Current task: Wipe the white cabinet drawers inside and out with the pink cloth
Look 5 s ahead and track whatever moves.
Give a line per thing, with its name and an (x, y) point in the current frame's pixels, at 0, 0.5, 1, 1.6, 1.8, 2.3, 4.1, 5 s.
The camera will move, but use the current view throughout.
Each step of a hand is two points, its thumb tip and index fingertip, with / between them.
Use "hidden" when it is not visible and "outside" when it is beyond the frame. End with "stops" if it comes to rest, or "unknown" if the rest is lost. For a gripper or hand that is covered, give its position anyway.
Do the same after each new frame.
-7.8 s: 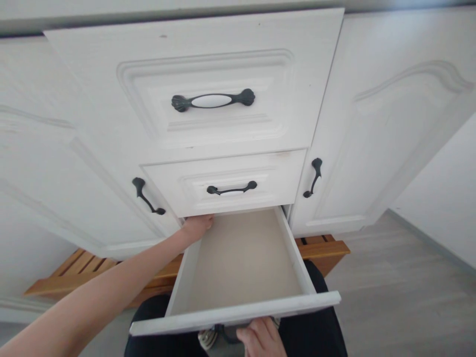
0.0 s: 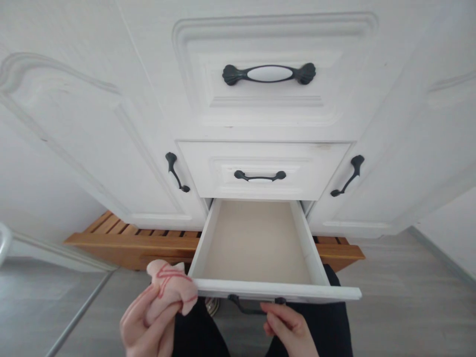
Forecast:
pink cloth: (172, 287) (213, 242) (223, 220) (206, 201) (236, 203) (310, 208) (273, 215) (216, 225)
white drawer with black handle: (259, 294) (256, 231) (255, 215) stops
left hand: (172, 314)/(179, 294) (215, 253)/(219, 245) (225, 226)/(225, 217) (225, 206)/(205, 200) (245, 211)/(233, 200) (314, 220)/(324, 210) (269, 224)/(278, 220) (213, 235)/(213, 222)
right hand: (268, 312)/(260, 307) (261, 252)/(262, 238) unknown

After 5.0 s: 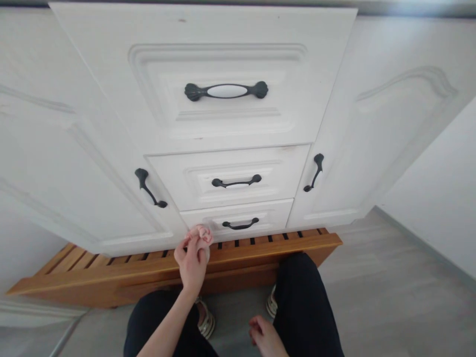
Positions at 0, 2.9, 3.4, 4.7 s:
pink cloth: (201, 237) (240, 309) (244, 306) (249, 332)
left hand: (199, 247)/(197, 234) (226, 315)/(240, 304) (229, 317)/(228, 303) (240, 328)/(245, 305)
right hand: (252, 334)/(247, 328) (234, 334)/(241, 300) (245, 307)/(244, 292) (274, 325)/(252, 314)

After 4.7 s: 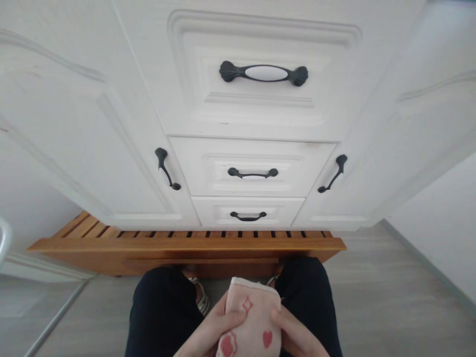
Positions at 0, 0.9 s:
pink cloth: (251, 318) (242, 311)
left hand: (243, 313)/(248, 292) (228, 312)/(233, 308)
right hand: (278, 316)/(255, 302) (264, 325)/(266, 275)

